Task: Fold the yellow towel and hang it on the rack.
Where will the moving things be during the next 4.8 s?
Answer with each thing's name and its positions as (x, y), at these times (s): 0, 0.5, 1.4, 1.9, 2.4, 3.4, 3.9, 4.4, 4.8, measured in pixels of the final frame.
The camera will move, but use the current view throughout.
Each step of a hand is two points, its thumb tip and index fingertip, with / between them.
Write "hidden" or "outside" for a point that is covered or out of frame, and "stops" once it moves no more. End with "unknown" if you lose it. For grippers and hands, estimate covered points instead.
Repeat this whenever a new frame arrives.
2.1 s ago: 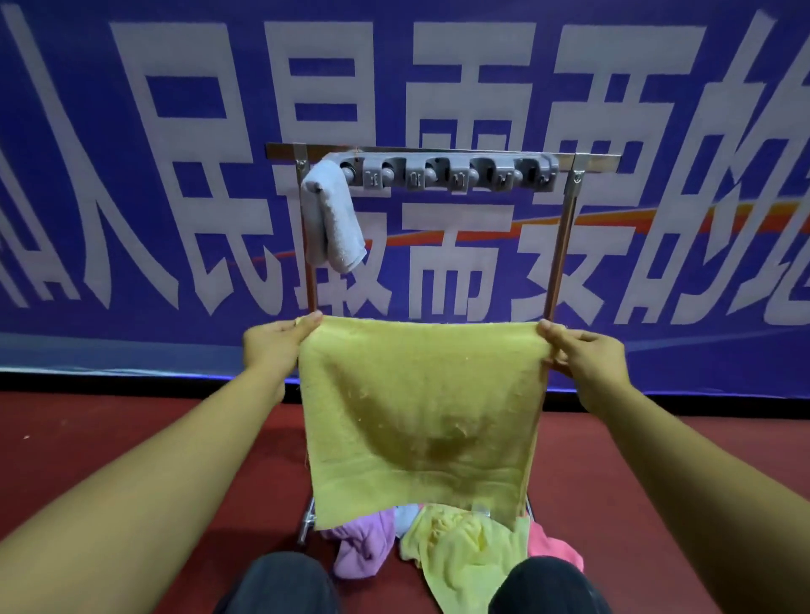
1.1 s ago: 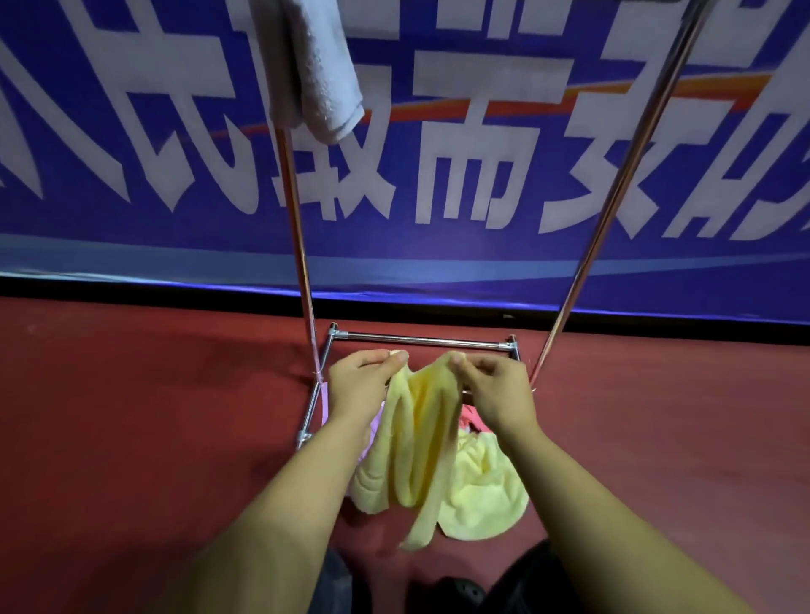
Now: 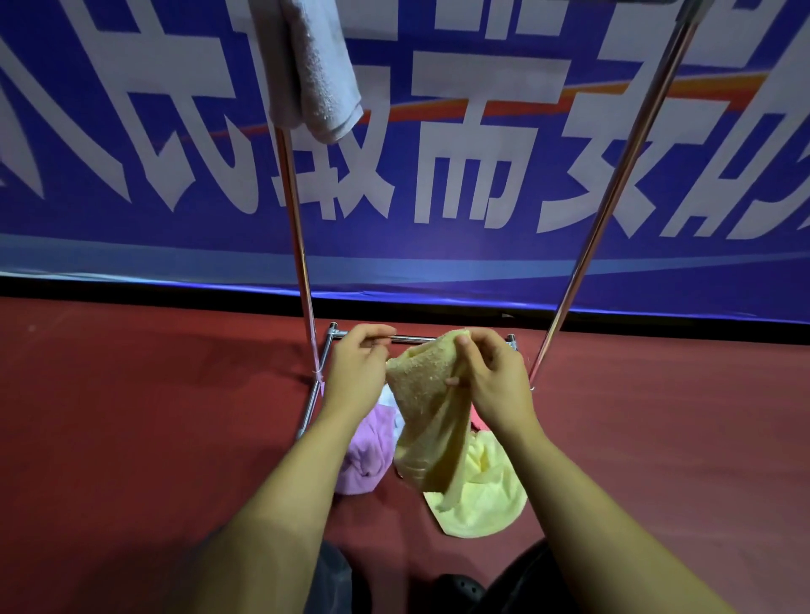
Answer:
yellow terry towel: (432, 408) (436, 395) (451, 389) (433, 406) (478, 407) (418, 433) (424, 435) (443, 421) (429, 403)
left hand: (378, 351)/(397, 335) (419, 388)/(423, 357) (415, 372)/(394, 379) (410, 359)/(388, 349) (448, 423)/(489, 393) (417, 392)/(418, 364) (391, 370)/(413, 368) (434, 371)/(416, 363) (446, 363)/(437, 330)
right hand: (462, 336)/(453, 345) (478, 328)/(465, 333) (512, 328)/(499, 333) (512, 330)/(498, 335) (511, 337)/(499, 341) (431, 381)/(430, 387) (416, 399)/(428, 377) (452, 358)/(456, 361) (461, 345)/(457, 342)

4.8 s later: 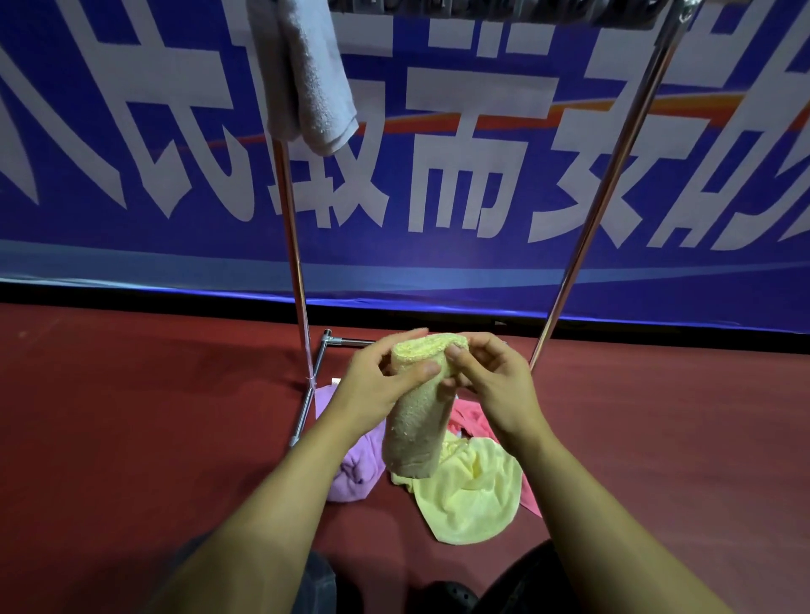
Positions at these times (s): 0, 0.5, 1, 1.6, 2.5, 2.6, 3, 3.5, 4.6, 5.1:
yellow terry towel: (420, 408) (420, 414) (438, 322) (437, 303) (424, 409) (430, 409) (433, 409) (415, 406) (418, 388) (418, 386)
left hand: (437, 368)/(429, 337) (435, 346)/(431, 345) (457, 218)/(453, 223) (476, 188)/(467, 194) (416, 316)/(434, 337) (398, 302)/(444, 348) (452, 382)/(442, 372) (421, 372)/(419, 364) (430, 409)/(428, 366) (403, 356)/(404, 384)
right hand: (452, 351)/(448, 348) (416, 389)/(416, 354) (419, 378)/(425, 367) (423, 378)/(426, 354) (442, 361)/(443, 295) (445, 355)/(451, 292) (439, 348)/(443, 305) (442, 346)/(423, 349) (423, 359)/(410, 374) (433, 359)/(423, 386)

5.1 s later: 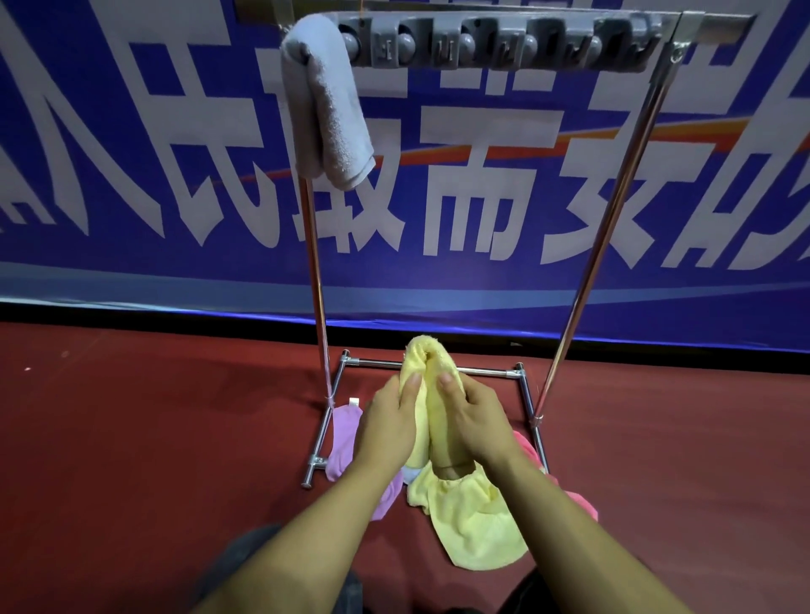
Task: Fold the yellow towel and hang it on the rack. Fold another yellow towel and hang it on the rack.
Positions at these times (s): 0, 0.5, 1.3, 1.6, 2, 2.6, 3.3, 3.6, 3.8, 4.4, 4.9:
yellow terry towel: (432, 403) (433, 262) (395, 114) (386, 136) (382, 122) stops
pale yellow towel: (472, 515) (472, 515) (472, 515) (472, 515) (472, 515) (472, 515) (441, 414) (449, 356) (464, 379) (421, 428) (414, 379)
left hand: (416, 372)/(418, 399) (395, 209)/(405, 236) (341, 48)/(358, 66) (376, 97)/(379, 106) (393, 249)/(382, 235) (398, 451)/(390, 439) (402, 443)/(405, 440) (421, 402)/(421, 411) (436, 361)/(443, 389) (438, 374)/(450, 388) (383, 331)/(410, 349)
right hand: (445, 375)/(435, 401) (473, 217)/(455, 240) (426, 44)/(417, 62) (394, 104)/(386, 94) (416, 248)/(422, 226) (438, 471)/(441, 455) (448, 464)/(449, 447) (462, 383)/(462, 370) (467, 320)/(467, 301) (444, 338)/(428, 329) (447, 370)/(434, 419)

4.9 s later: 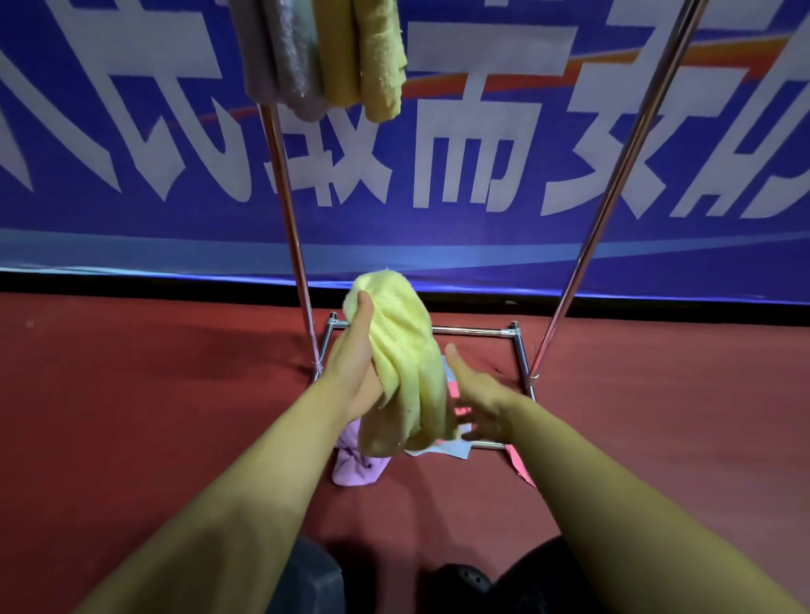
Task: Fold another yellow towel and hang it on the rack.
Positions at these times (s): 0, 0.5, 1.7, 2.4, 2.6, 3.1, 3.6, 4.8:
pale yellow towel: (402, 363) (388, 373) (442, 420) (433, 385) (419, 386) (418, 365) (418, 395) (421, 359)
left hand: (368, 293)/(401, 314) (345, 287)/(386, 303) (372, 324)/(361, 318) (380, 329)/(404, 349) (328, 312)/(353, 319) (322, 297)/(325, 308) (321, 318)/(333, 309) (316, 327)/(320, 303)
right hand: (443, 336)/(429, 389) (416, 371)/(413, 380) (428, 335)/(419, 292) (434, 325)/(417, 278) (466, 324)/(451, 295) (515, 316)/(520, 294) (523, 300)/(519, 302) (539, 317)/(547, 299)

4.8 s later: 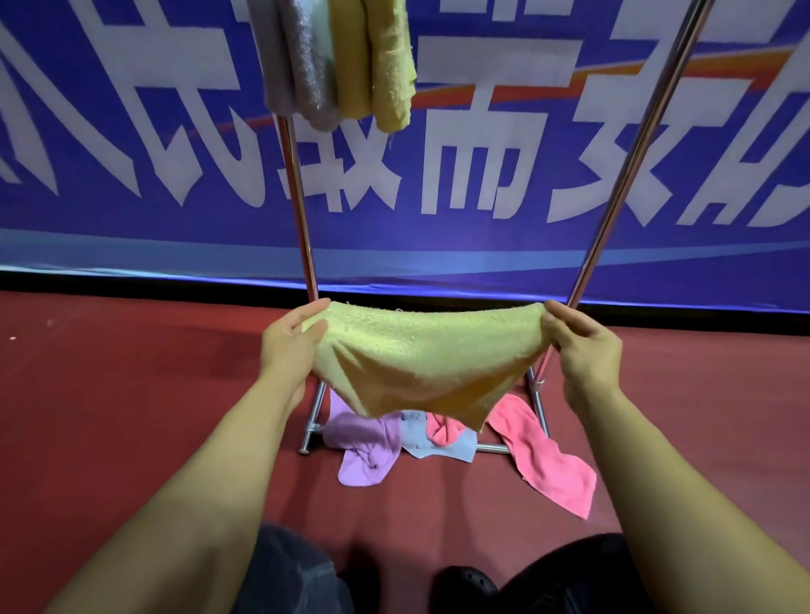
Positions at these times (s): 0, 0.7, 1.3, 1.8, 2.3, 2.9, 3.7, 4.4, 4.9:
pale yellow towel: (427, 358) (425, 370) (425, 378) (430, 369) (424, 381) (429, 410) (428, 400) (441, 382) (446, 375)
left hand: (326, 327)/(330, 303) (336, 319)/(328, 299) (325, 322)/(322, 324) (331, 321)/(325, 311) (323, 322)/(314, 327) (414, 327)/(418, 326) (398, 291)/(438, 317) (418, 373)/(422, 343) (406, 350)/(394, 363)
right hand: (541, 319)/(549, 302) (543, 323)/(552, 301) (541, 330)/(544, 330) (557, 323)/(557, 321) (541, 327)/(547, 330) (461, 323)/(452, 326) (432, 322)/(437, 314) (465, 306)/(454, 311) (497, 297)/(488, 302)

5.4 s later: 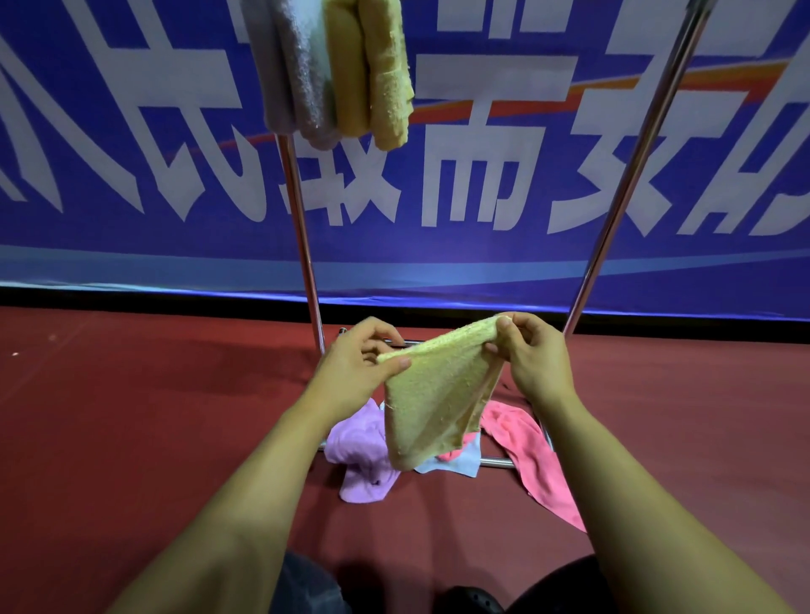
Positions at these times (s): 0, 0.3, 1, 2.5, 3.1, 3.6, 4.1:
pale yellow towel: (438, 390) (463, 410) (426, 428) (439, 408) (426, 398) (432, 399) (438, 274)
left hand: (409, 363)/(401, 343) (438, 406)/(472, 380) (420, 385)/(427, 361) (433, 349)/(415, 343) (441, 339)/(435, 330) (444, 319)/(441, 321) (444, 108)/(438, 122)
right hand: (502, 319)/(492, 324) (498, 326)/(488, 331) (442, 361)/(440, 371) (458, 335)/(456, 336) (456, 324)/(450, 315) (416, 380)/(417, 366) (429, 375)/(434, 371)

